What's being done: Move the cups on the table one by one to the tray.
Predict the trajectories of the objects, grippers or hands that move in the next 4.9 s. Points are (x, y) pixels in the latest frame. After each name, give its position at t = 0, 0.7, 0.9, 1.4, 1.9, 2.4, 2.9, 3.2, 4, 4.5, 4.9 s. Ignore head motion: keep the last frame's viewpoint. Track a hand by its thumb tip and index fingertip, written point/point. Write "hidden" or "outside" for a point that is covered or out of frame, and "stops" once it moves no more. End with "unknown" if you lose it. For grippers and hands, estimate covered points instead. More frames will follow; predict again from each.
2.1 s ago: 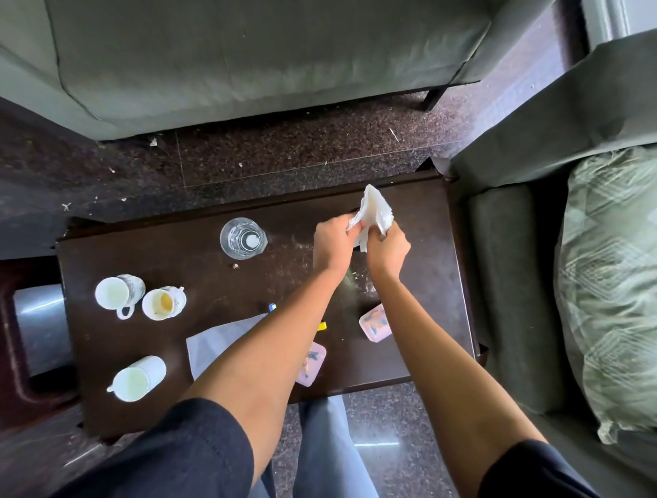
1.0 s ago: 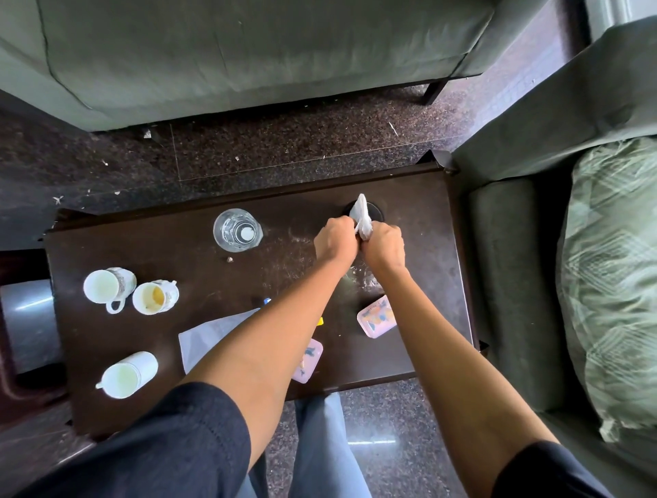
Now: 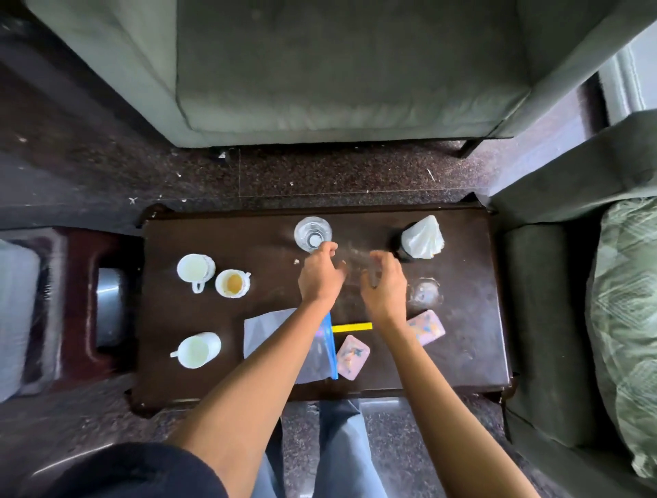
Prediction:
white cup: (195, 269) (195, 269) (195, 269) (195, 269) (139, 264) outside outside stops
white cup with tea: (233, 283) (233, 283) (233, 283) (233, 283) (233, 283) hidden hidden hidden (226, 285) outside outside
left hand: (342, 262)/(336, 247) (156, 302)/(151, 290) (136, 307)/(132, 294) (134, 304)/(130, 293) (59, 295)/(55, 287) outside outside outside (140, 316)/(140, 307) outside outside
right hand: (368, 274)/(370, 257) (201, 305)/(209, 280) (188, 302)/(201, 270) (184, 289)/(178, 254) (133, 278)/(131, 251) outside outside outside (233, 298)/(226, 274) outside outside

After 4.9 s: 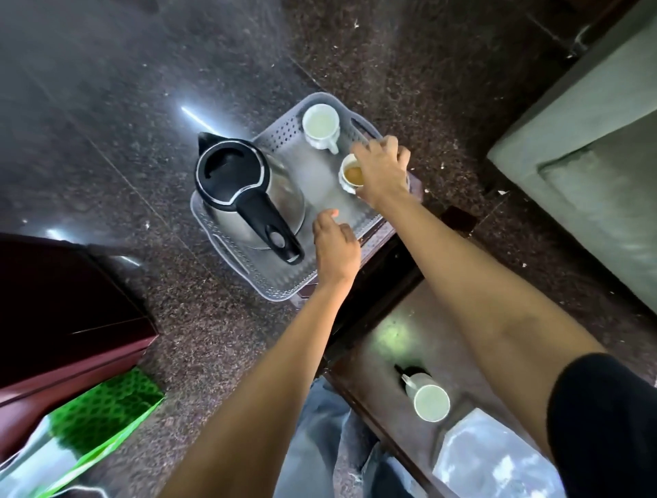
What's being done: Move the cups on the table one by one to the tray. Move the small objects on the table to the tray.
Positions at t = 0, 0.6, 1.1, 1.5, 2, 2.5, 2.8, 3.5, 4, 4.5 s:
white cup with tea: (353, 174) (353, 160) stops
white cup: (428, 398) (428, 398) (428, 398) (421, 395) (413, 228) (368, 192) (371, 189) (380, 181) stops
small purple cap: hidden hidden hidden hidden hidden hidden hidden hidden outside (545, 492)
clear plastic bag with blue zipper: (493, 460) (493, 460) (493, 460) (493, 460) (493, 460) (493, 460) (493, 460) (493, 460) (498, 468) (463, 423)
left hand: (337, 226)/(335, 213) (352, 256)/(357, 243) (389, 371)/(399, 355) (385, 373)/(397, 356) (340, 277)/(347, 265) (322, 276)/(327, 261) (337, 275)/(341, 261) (471, 431)/(471, 418) outside (522, 494)/(516, 462)
right hand: (364, 187)/(358, 154) (389, 215)/(405, 195) (408, 416)/(444, 376) (419, 418)/(432, 376) (417, 262)/(429, 209) (386, 194)/(373, 159) (392, 195)/(377, 151) outside/(538, 455) outside outside

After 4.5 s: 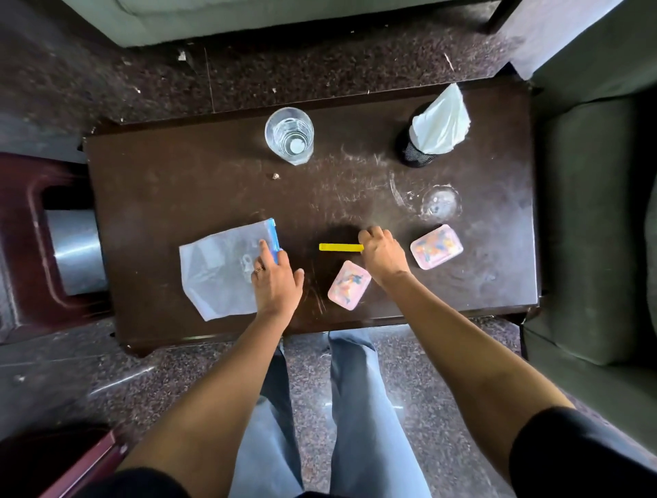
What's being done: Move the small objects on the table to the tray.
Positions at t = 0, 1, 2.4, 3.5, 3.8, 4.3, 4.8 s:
yellow sealing clip: (342, 247) (332, 232) outside outside outside outside outside
small purple cap: (294, 253) (277, 242) hidden outside stops
left hand: (298, 270)/(279, 254) (275, 247)/(267, 240) outside outside outside outside (68, 229)/(65, 208)
right hand: (371, 247)/(364, 238) (345, 252)/(347, 250) outside outside outside outside (154, 209)/(165, 213)

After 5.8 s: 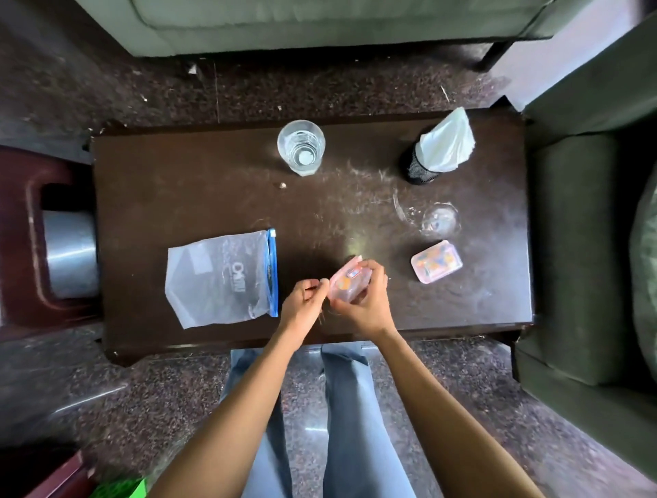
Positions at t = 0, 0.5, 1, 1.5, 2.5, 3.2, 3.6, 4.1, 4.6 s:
small pink box: (349, 281) (352, 264) (348, 264) (348, 264) (159, 211) outside outside outside outside
small pink box: (436, 262) (432, 258) (406, 271) (389, 275) (376, 273) stops
left hand: (328, 282)/(321, 285) (361, 284)/(335, 258) (400, 263)/(392, 261) (371, 277)/(373, 268) (81, 297)/(77, 290) outside outside (46, 275)/(58, 270) (250, 272)/(255, 275)
right hand: (337, 301)/(359, 269) (415, 271)/(430, 251) (390, 298)/(400, 266) (396, 304)/(408, 281) (149, 247)/(169, 177) outside outside (157, 249)/(161, 224) (361, 281)/(392, 242)

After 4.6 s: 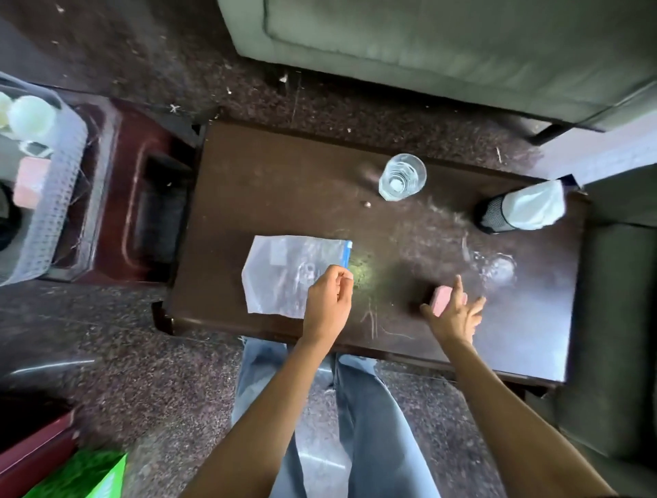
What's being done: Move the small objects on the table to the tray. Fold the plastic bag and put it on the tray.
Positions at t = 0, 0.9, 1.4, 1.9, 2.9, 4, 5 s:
small pink box: (445, 300) (92, 173) outside (6, 174) stops
clear plastic bag with blue zipper: (293, 275) (293, 275) (293, 275) (293, 275) (298, 274) (323, 271) (261, 245)
left hand: (347, 277)/(349, 280) (118, 257)/(126, 253) (53, 247)/(65, 245) (115, 243)/(127, 239) (282, 267)/(277, 243) (331, 290)/(326, 262) (240, 221)/(243, 223)
right hand: (422, 308)/(458, 279) (141, 195)/(113, 144) (26, 157)/outside (83, 168)/(60, 131) (300, 265)/(312, 242) (355, 267)/(352, 253) (269, 229)/(271, 234)

